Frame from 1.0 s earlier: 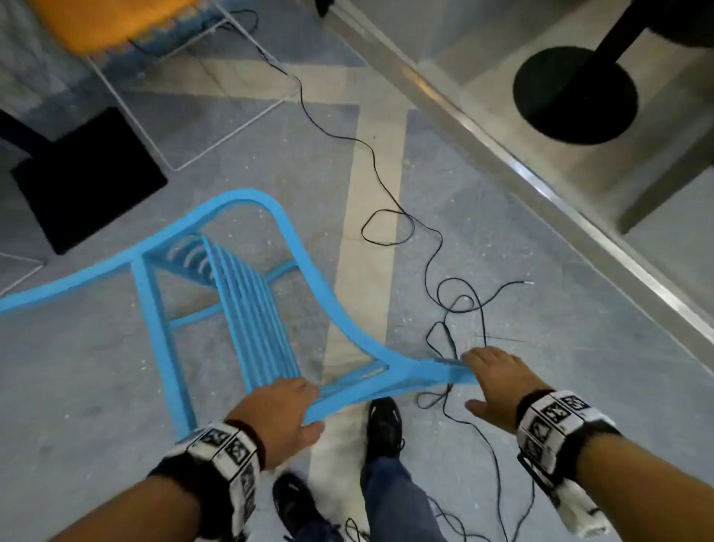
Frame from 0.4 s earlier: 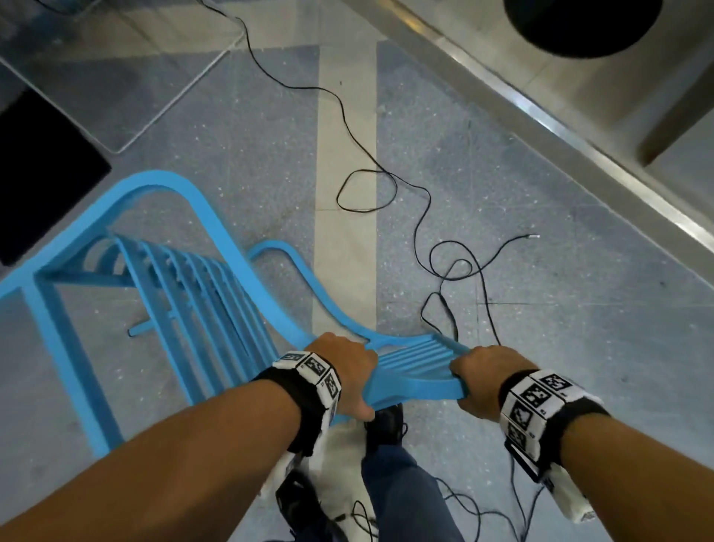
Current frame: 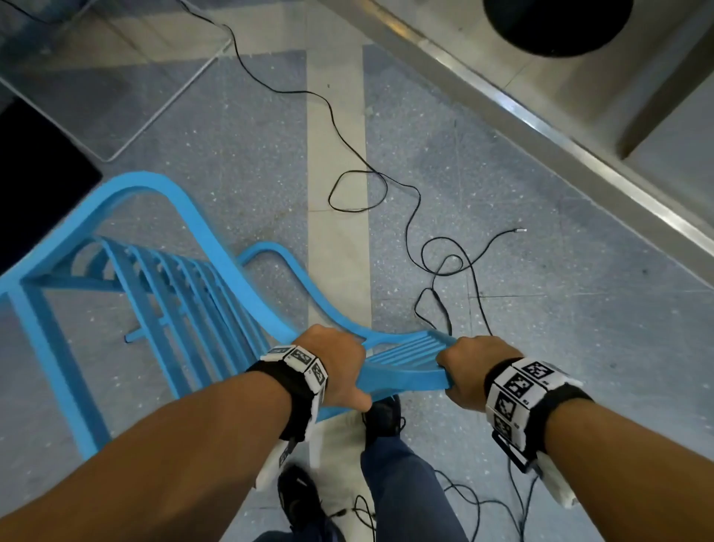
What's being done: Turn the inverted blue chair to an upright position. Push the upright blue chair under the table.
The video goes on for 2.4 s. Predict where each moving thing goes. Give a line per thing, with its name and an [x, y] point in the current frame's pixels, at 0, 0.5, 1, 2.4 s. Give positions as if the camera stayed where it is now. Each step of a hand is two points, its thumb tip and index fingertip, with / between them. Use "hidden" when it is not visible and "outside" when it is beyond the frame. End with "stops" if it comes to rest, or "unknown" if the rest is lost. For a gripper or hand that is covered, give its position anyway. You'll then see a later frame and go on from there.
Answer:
blue slatted chair: [195, 318] outside hidden hidden
left hand: [369, 401]/[347, 371] [258, 518]/[227, 474] outside unknown
right hand: [445, 382]/[443, 369] [371, 513]/[375, 474] unknown

